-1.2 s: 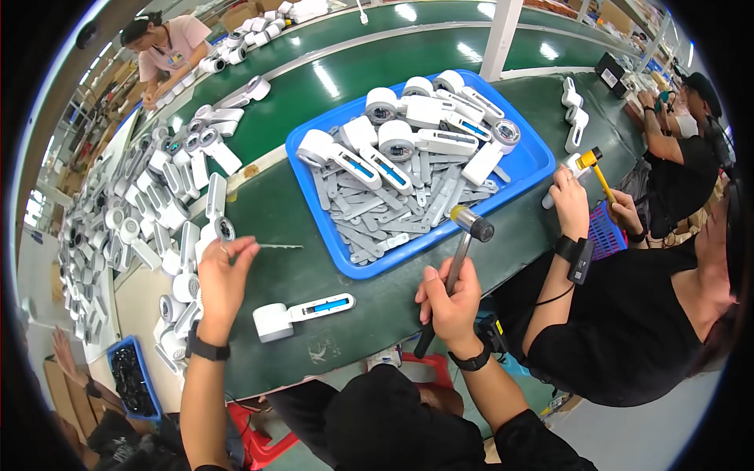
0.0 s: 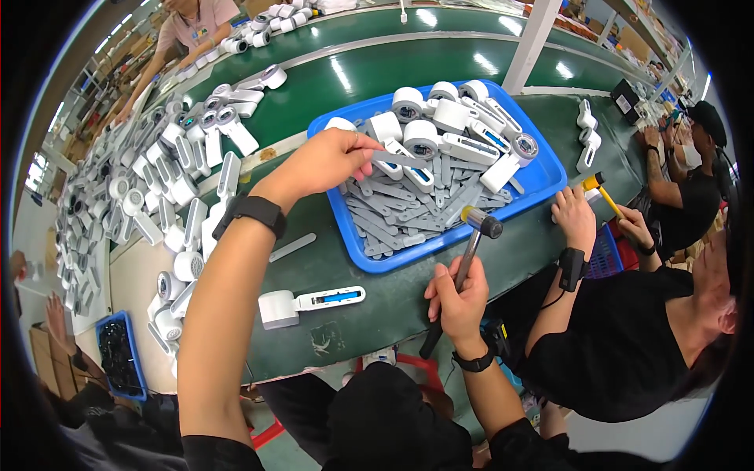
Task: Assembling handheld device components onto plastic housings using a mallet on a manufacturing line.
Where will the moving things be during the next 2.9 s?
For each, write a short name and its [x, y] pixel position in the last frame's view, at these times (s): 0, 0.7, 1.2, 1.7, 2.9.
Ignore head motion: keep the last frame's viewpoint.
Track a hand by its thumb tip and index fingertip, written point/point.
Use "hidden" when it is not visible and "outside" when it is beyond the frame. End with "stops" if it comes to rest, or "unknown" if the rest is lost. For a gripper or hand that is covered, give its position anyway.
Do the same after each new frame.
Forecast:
gray plastic cover strip: hidden hidden [420, 155] [414, 171] [419, 174]
left hand: [370, 155]/[380, 154] [387, 238]/[410, 199] [403, 168]/[417, 150] [410, 165]/[424, 139] [379, 228]/[380, 217]

